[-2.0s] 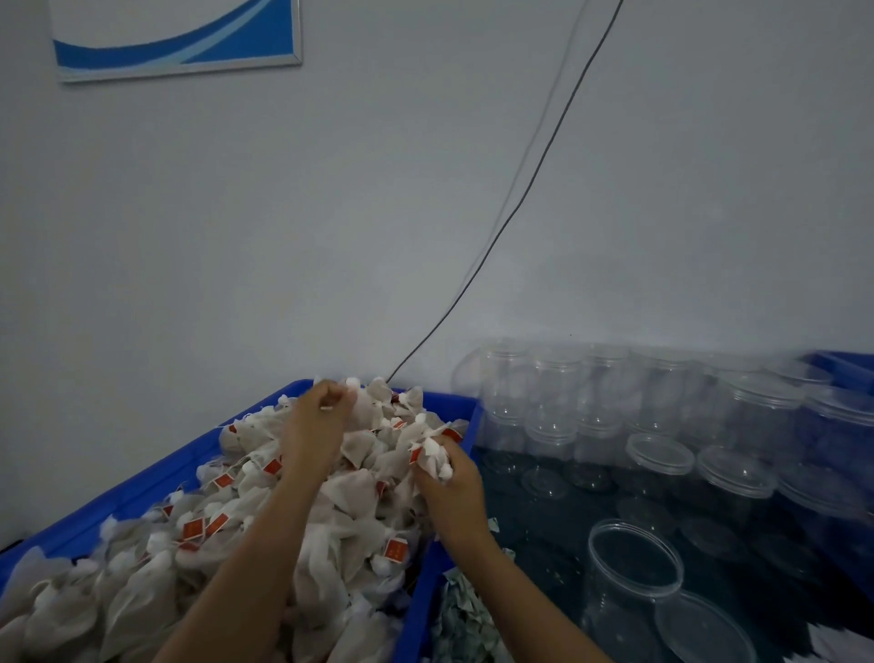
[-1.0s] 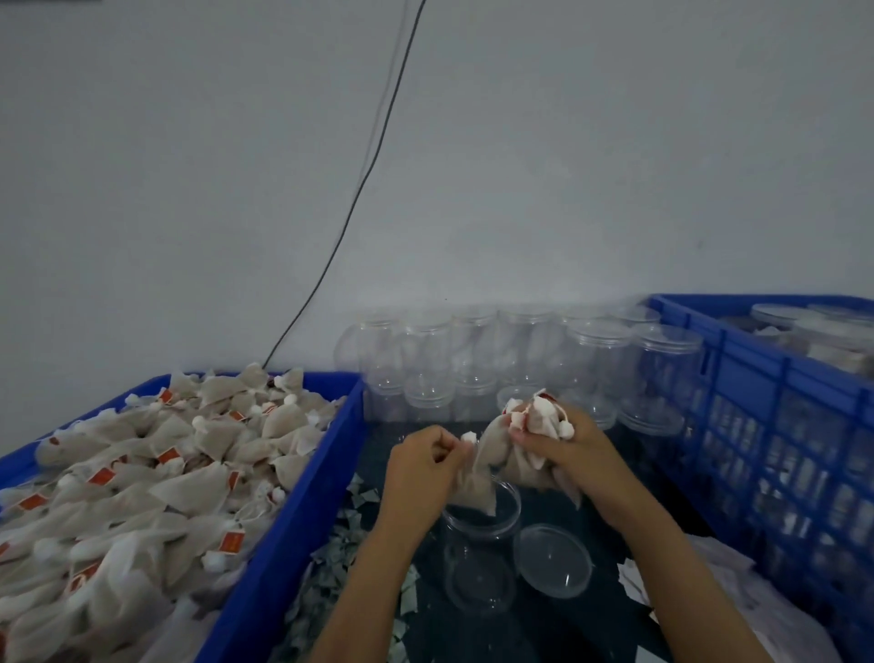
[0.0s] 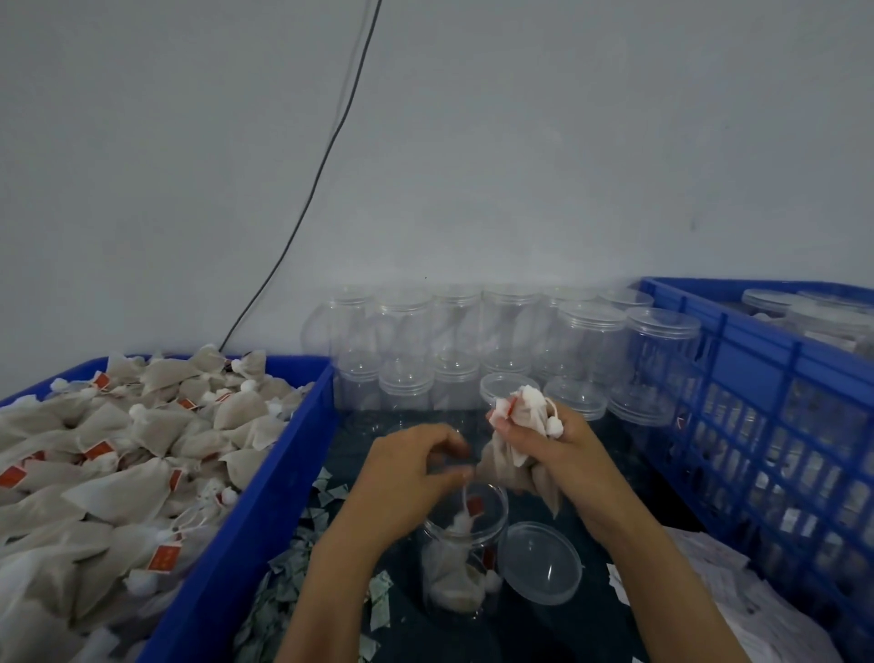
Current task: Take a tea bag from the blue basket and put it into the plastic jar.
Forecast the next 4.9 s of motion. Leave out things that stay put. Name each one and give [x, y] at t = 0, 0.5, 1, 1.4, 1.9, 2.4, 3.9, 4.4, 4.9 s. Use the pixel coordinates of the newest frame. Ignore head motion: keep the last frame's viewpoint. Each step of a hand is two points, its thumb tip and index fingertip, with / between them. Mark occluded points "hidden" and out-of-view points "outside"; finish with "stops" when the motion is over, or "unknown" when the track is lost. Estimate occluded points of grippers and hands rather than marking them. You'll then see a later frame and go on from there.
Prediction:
bunch of white tea bags: [522, 440] [527, 436] [517, 433] [496, 449] [524, 441] [469, 497] [462, 543] stops
small green sachet: hidden hidden hidden hidden hidden hidden hidden [383, 585] [465, 493]
left hand: [474, 466]/[473, 453] [478, 462]/[463, 445] [482, 446]/[481, 429] [485, 450]/[481, 426] [478, 463]/[471, 460] [472, 493]/[484, 476] [384, 557]/[383, 528] [388, 588]/[382, 573] [464, 486]/[455, 488]
right hand: [494, 418]/[491, 410] [502, 412]/[489, 409] [490, 409]/[488, 411] [479, 420]/[459, 427] [514, 395]/[485, 404] [466, 422]/[431, 429] [477, 457]/[444, 468] [543, 468]/[506, 464] [567, 535]/[536, 528]

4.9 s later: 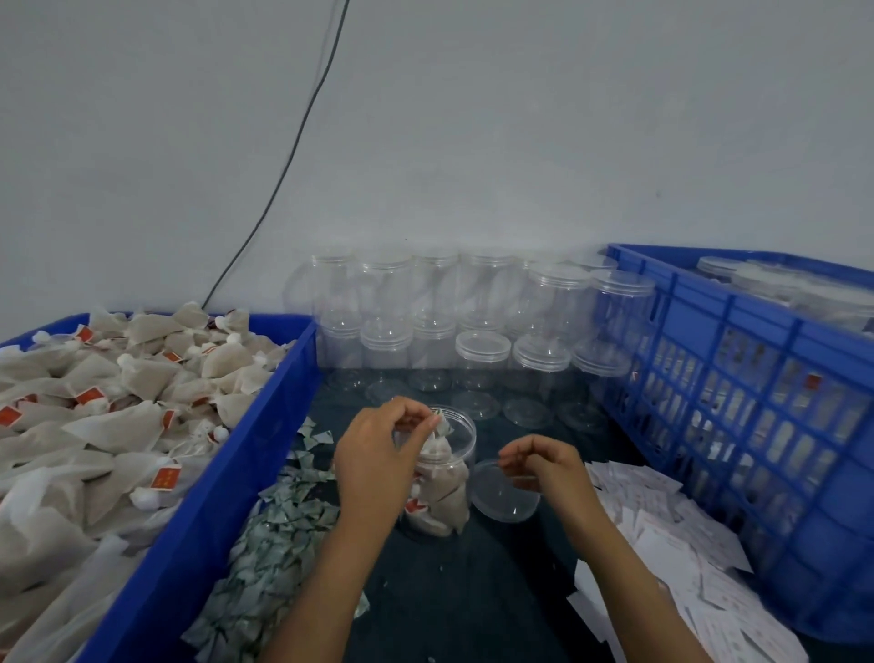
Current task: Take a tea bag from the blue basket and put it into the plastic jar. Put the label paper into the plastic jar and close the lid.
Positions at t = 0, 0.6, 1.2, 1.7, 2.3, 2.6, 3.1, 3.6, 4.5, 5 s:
small green sachet: [440, 424] [427, 482] stops
white label paper with red print: hidden hidden hidden hidden hidden hidden [577, 485] [582, 460] [570, 438] [463, 410]
left hand: [439, 418]/[430, 420] [479, 493]/[411, 405] [477, 492]/[425, 417] [473, 492]/[425, 421] [472, 492]/[425, 421] [473, 493]/[426, 422] [475, 493]/[425, 420] stops
right hand: [530, 465]/[502, 459] [567, 474]/[540, 462] [574, 499]/[572, 488] [596, 487]/[604, 500] [578, 460]/[589, 448] [561, 486]/[574, 470] [569, 483]/[576, 472] [588, 455]/[595, 478] [575, 435]/[576, 422] [472, 394]/[472, 394]

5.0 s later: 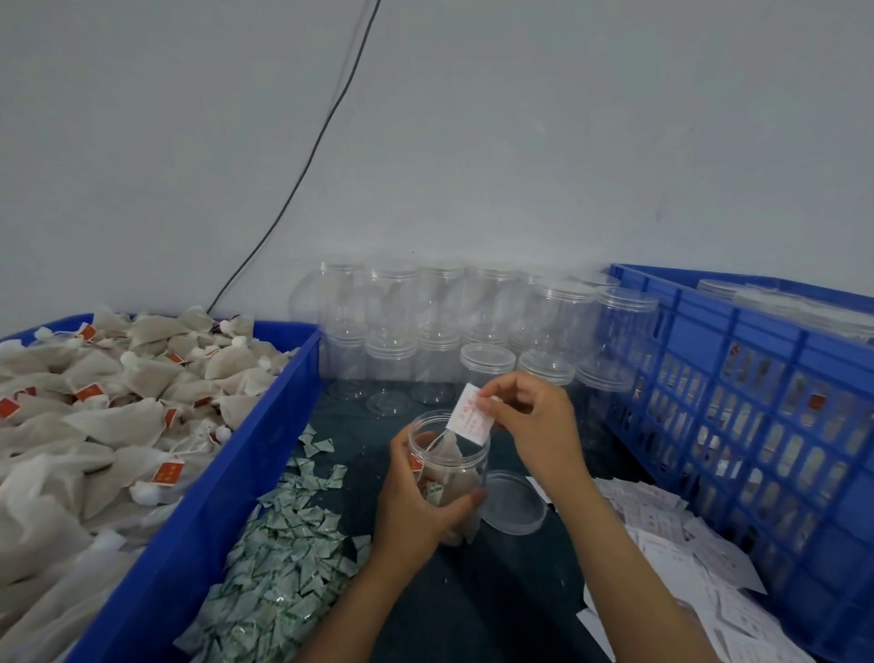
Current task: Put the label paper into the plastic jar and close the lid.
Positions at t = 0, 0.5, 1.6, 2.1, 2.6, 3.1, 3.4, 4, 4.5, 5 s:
clear plastic jar: [449, 474] [449, 476] [478, 478] [471, 470] [470, 477] [456, 467] [456, 471] [446, 451] [499, 418] [674, 264]
clear round jar lid: [511, 502] [511, 502] [512, 452] [522, 448] [511, 445] [505, 437] [510, 446] [498, 420] [525, 365] [707, 194]
bunch of white tea bags: [448, 476] [449, 483] [470, 484] [463, 477] [458, 489] [450, 478] [452, 478] [443, 459] [499, 430] [674, 277]
small green sachet: [433, 492] [434, 495] [469, 517] [463, 501] [446, 490] [441, 493] [441, 497] [432, 483] [490, 454] [662, 302]
white label paper with red print: [471, 414] [444, 454] [491, 483] [498, 475] [493, 474] [485, 467] [490, 474] [481, 450] [520, 401] [694, 236]
left hand: [489, 499]/[432, 424] [488, 507]/[420, 421] [504, 540]/[462, 448] [459, 473]/[430, 415] [434, 451]/[480, 484] [424, 456]/[440, 457] [427, 458]/[435, 447] [418, 442]/[419, 433] [489, 435]/[469, 397] [666, 270]/[632, 223]
right hand: [480, 399]/[480, 398] [506, 452]/[501, 423] [483, 448]/[488, 400] [507, 431]/[514, 388] [489, 442]/[477, 402] [485, 452]/[489, 396] [493, 426]/[496, 406] [501, 416]/[526, 380] [485, 425]/[513, 391] [647, 260]/[691, 227]

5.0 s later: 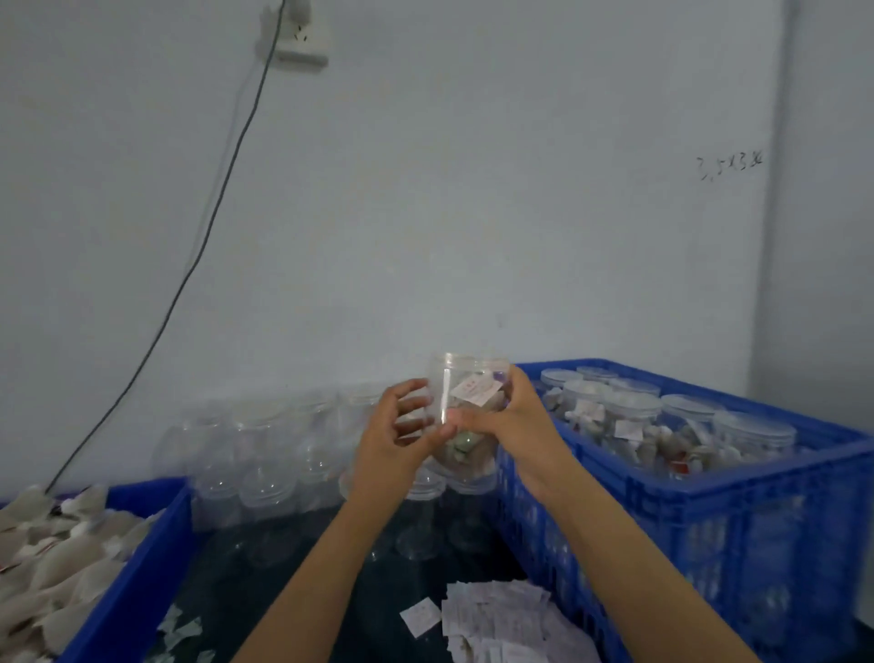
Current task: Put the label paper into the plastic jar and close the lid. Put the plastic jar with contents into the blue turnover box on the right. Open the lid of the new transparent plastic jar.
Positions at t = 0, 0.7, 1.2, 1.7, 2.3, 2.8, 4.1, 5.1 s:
clear plastic jar: [467, 413] [635, 411] [658, 456] [673, 467] hidden hidden hidden hidden
clear round jar lid: [471, 365] [636, 370] [661, 420] [673, 427] hidden hidden hidden hidden
bunch of white tea bags: [468, 424] [639, 424] hidden hidden hidden hidden hidden hidden
small green sachet: [463, 446] [645, 435] hidden hidden hidden hidden hidden hidden
white label paper with red print: [477, 390] [622, 395] hidden hidden hidden hidden hidden hidden
clear plastic jar: [418, 519] [418, 519] [418, 519] [418, 519] [418, 519] [365, 502] [315, 617] [322, 640]
clear round jar lid: [419, 483] [419, 483] [419, 483] [419, 483] [419, 483] [365, 471] [318, 579] [326, 593]
left hand: [455, 425]/[431, 384] [634, 420]/[616, 402] [634, 453]/[628, 440] [642, 468]/[657, 442] [497, 407]/[508, 386] [382, 487]/[351, 461] [357, 644]/[288, 574] outside/[322, 597]
right hand: [444, 414]/[483, 373] [616, 396]/[652, 362] [658, 459]/[674, 408] [667, 434]/[670, 438] [519, 373]/[512, 358] [412, 496]/[402, 476] [304, 586]/[349, 531] [366, 576]/[387, 534]

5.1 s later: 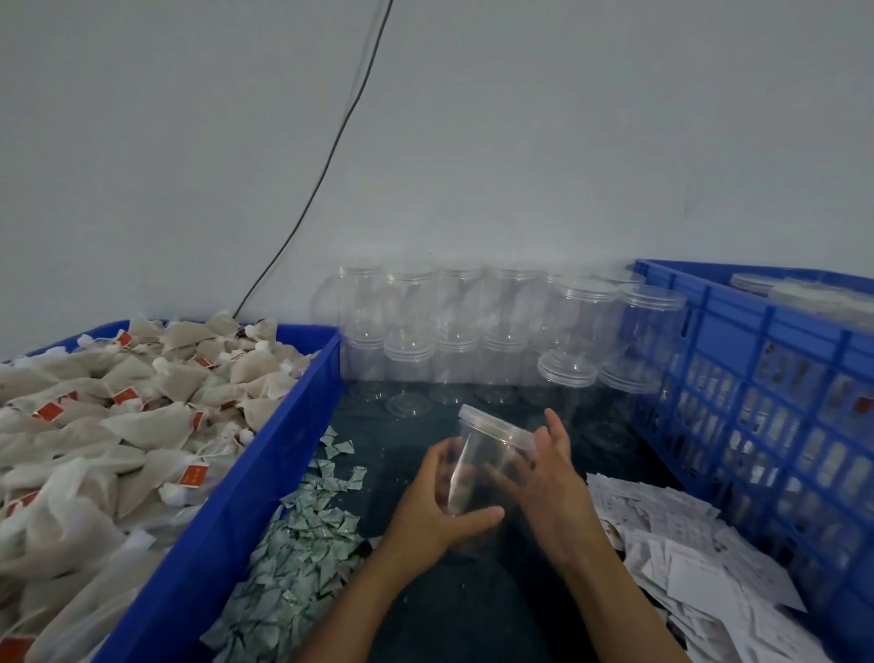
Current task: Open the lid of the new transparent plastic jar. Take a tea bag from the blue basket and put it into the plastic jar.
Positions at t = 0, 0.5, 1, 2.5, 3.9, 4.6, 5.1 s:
clear plastic jar: [485, 476] [480, 504] [447, 468] [428, 471] stops
clear round jar lid: [498, 429] [542, 412] [521, 468] hidden [498, 486] stops
left hand: [504, 519]/[470, 446] [477, 502]/[504, 493] [473, 507]/[429, 437] [300, 358]/[310, 363] [193, 375]/[178, 362] [181, 346]/[187, 347] [208, 371]/[193, 357]
right hand: [525, 433]/[537, 405] [559, 415]/[514, 405] [536, 496]/[515, 408] [363, 348]/[334, 334] [252, 380]/[269, 382] [189, 319]/[175, 326] [251, 409]/[262, 407]

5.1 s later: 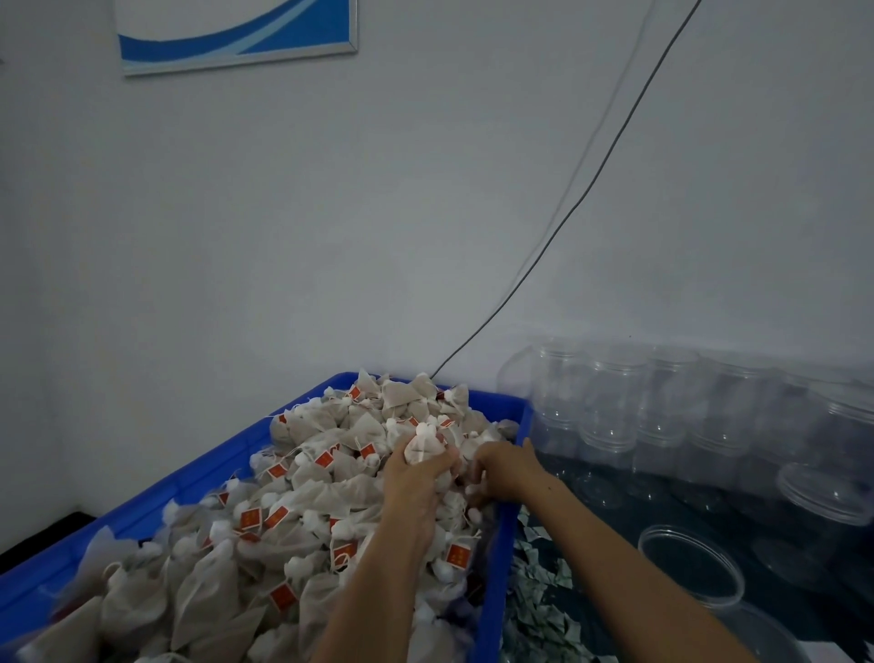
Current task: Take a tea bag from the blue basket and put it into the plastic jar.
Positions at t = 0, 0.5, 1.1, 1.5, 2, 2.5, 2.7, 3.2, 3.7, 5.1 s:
bunch of white tea bags: [425, 446] [436, 465] [416, 455] [451, 447] [424, 454] [418, 455] [418, 452] [484, 441] [595, 467] [661, 498]
white tea bag with red tag: hidden hidden hidden hidden hidden hidden [448, 419] [547, 410] [690, 512] [695, 629]
left hand: [457, 452]/[438, 433] [427, 430]/[449, 439] [449, 457]/[424, 442] [469, 460]/[452, 430] [444, 459]/[416, 444] [441, 457]/[412, 443] [441, 457]/[412, 443] [506, 454]/[490, 424] [618, 478]/[610, 457] [698, 506]/[668, 471]
right hand: [470, 483]/[476, 481] [442, 444]/[436, 447] [471, 501]/[472, 497] [448, 419]/[448, 406] [430, 435]/[419, 421] [423, 451]/[427, 451] [455, 410]/[456, 423] [534, 405]/[523, 395] [677, 500]/[702, 499] [695, 484]/[681, 480]

